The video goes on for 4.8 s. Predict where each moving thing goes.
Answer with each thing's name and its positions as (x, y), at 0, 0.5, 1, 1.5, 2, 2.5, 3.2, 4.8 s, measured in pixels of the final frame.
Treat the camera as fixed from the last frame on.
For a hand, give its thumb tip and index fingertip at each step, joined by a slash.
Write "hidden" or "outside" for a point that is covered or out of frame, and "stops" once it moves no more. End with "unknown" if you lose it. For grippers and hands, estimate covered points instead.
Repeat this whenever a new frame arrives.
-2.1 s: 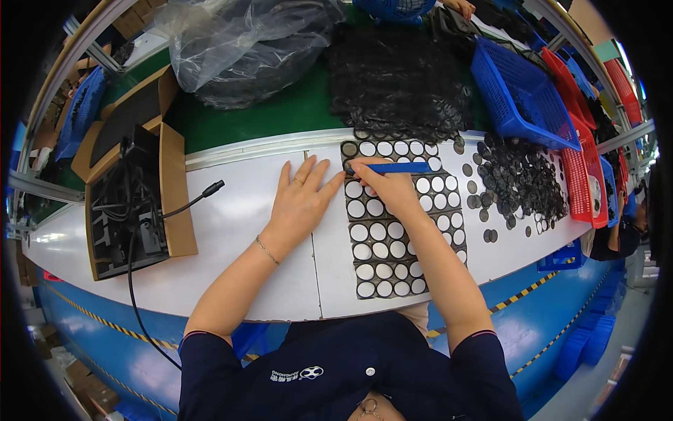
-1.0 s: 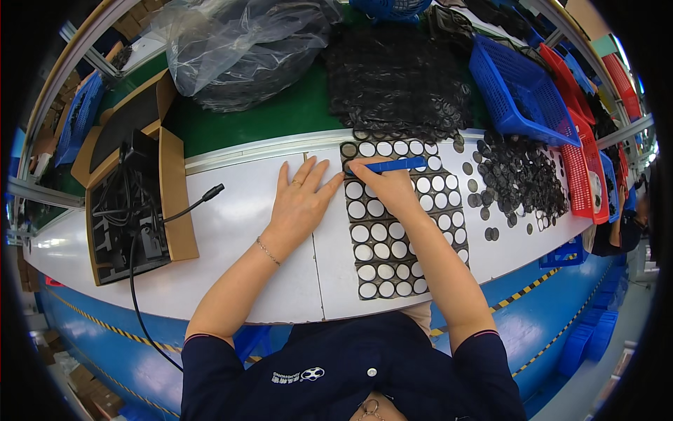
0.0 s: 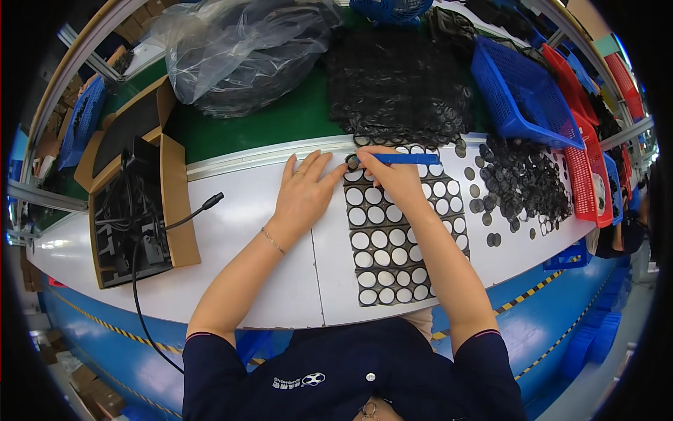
blue tweezers: (402, 159) (396, 163) (405, 168) (379, 179) (506, 151) (527, 215) (517, 222) (456, 321)
black sheet with round holes: (405, 226) (405, 226) (405, 226) (405, 226) (405, 226) (424, 233) (400, 220) (405, 223)
left hand: (329, 183)/(341, 167) (329, 186)/(342, 171) (330, 183)/(340, 167) (329, 182)/(338, 166) (346, 174)/(347, 161) (410, 164)/(404, 161) (366, 295)/(369, 283) (425, 301)/(444, 286)
right hand: (362, 155)/(359, 154) (356, 165)/(354, 163) (376, 153)/(377, 145) (361, 159)/(361, 148) (491, 129)/(474, 125) (510, 191)/(505, 184) (508, 197)/(508, 187) (449, 296)/(454, 284)

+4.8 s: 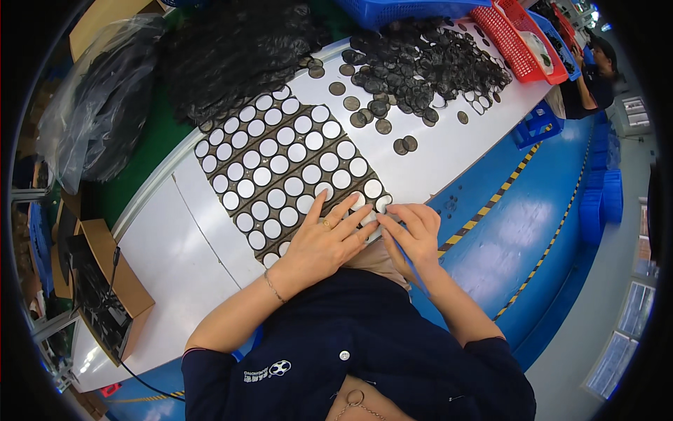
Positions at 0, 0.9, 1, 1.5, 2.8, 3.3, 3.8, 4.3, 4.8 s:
blue tweezers: (405, 256) (438, 218) (419, 222) (395, 239) (425, 166) (402, 173) (407, 145) (385, 148) (370, 161)
left hand: (360, 245)/(372, 222) (361, 240)/(373, 221) (361, 241)/(372, 221) (360, 243)/(371, 223) (360, 229)/(362, 204) (349, 217)/(343, 185) (350, 217)/(343, 186) (336, 208)/(323, 174) (334, 209)/(320, 174)
right hand: (385, 229)/(382, 216) (422, 188)/(418, 174) (387, 207)/(381, 195) (379, 211)/(373, 196) (400, 138)/(398, 122) (361, 168)/(354, 157) (381, 122)/(382, 107) (345, 143)/(339, 134) (353, 123)/(344, 107)

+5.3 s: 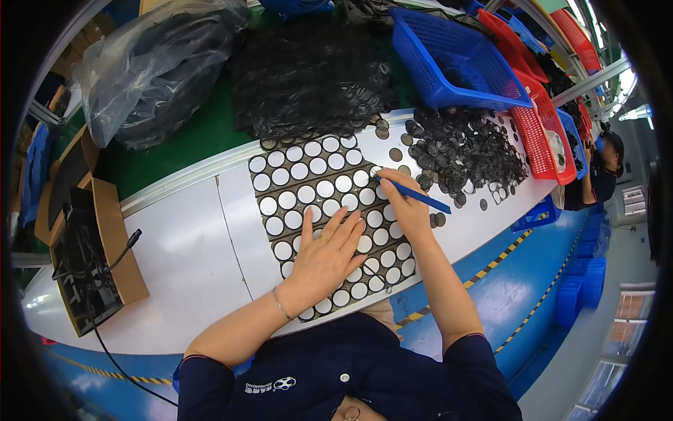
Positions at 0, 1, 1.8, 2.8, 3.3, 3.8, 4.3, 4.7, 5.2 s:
blue tweezers: (415, 195) (463, 170) (504, 81) (427, 312) (420, 311) (458, 282) (423, 292) (408, 291) (421, 267)
left hand: (360, 259)/(360, 225) (362, 259)/(361, 226) (357, 259)/(357, 227) (365, 292)/(381, 281) (364, 295)/(381, 285) (367, 297)/(379, 287) (366, 299)/(377, 289) (369, 299)/(375, 290) (366, 275)/(374, 262)
right hand: (382, 183)/(379, 174) (433, 146)/(428, 137) (475, 62)/(468, 62) (399, 290)/(399, 281) (391, 292)/(392, 282) (435, 256)/(438, 241) (389, 276)/(388, 266) (400, 258)/(399, 244) (389, 249)/(385, 238)

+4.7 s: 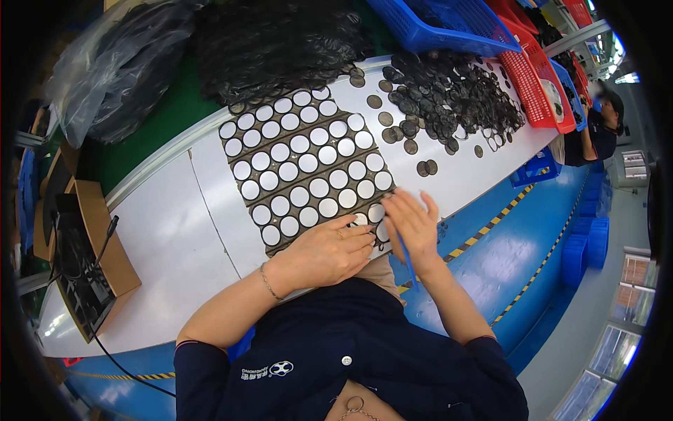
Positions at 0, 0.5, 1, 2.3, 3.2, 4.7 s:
blue tweezers: (404, 248) (415, 220) (400, 240) (384, 224) (396, 174) (388, 156)
left hand: (362, 261)/(367, 250) (356, 234)/(363, 219) (355, 235)/(361, 221) (346, 221)/(353, 204) (347, 211)/(342, 175) (336, 188)/(333, 152)
right hand: (391, 213)/(388, 197) (377, 204)/(372, 192) (370, 213)/(365, 199) (360, 194)/(355, 180) (356, 164)/(352, 155) (349, 147)/(344, 138)

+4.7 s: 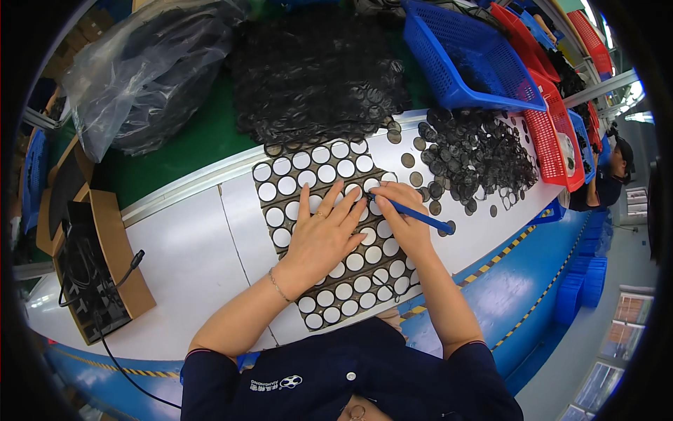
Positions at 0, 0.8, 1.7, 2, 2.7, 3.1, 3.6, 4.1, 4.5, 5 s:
blue tweezers: (413, 214) (393, 233) (409, 191) (403, 201) (404, 199) (405, 198) (405, 191) (567, 101) (532, 90) (529, 79)
left hand: (361, 237)/(362, 203) (359, 239)/(361, 205) (355, 213)/(355, 181) stops
right hand: (378, 201)/(374, 191) (379, 194)/(377, 180) (370, 177)/(367, 169) (368, 180)/(367, 169) (368, 180)/(366, 171) (369, 178)/(367, 170) (387, 160)/(390, 145) (533, 62)/(525, 58) (513, 62)/(496, 56) (499, 55)/(489, 58)

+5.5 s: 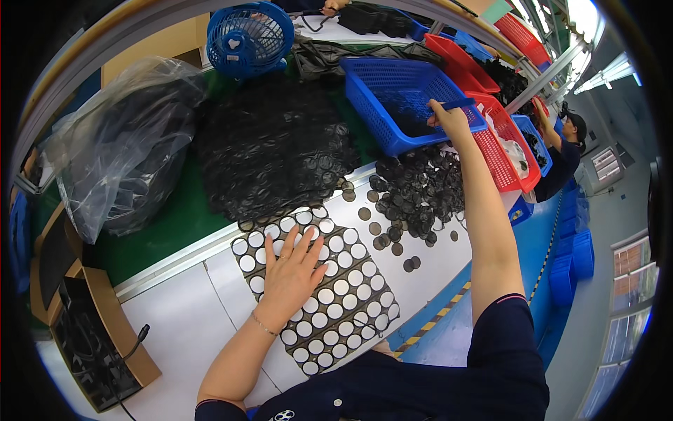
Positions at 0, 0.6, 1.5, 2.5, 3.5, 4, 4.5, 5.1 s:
blue tweezers: (454, 104) (450, 106) (454, 117) (368, 227) (340, 257) (353, 230) (351, 231) (361, 245)
right hand: (435, 95)/(428, 102) (424, 107)/(426, 112) (432, 102)/(423, 106) (337, 213)/(336, 204) (324, 225)/(321, 212) (318, 223)/(315, 215) (313, 226)/(311, 220) (327, 234)/(322, 227)

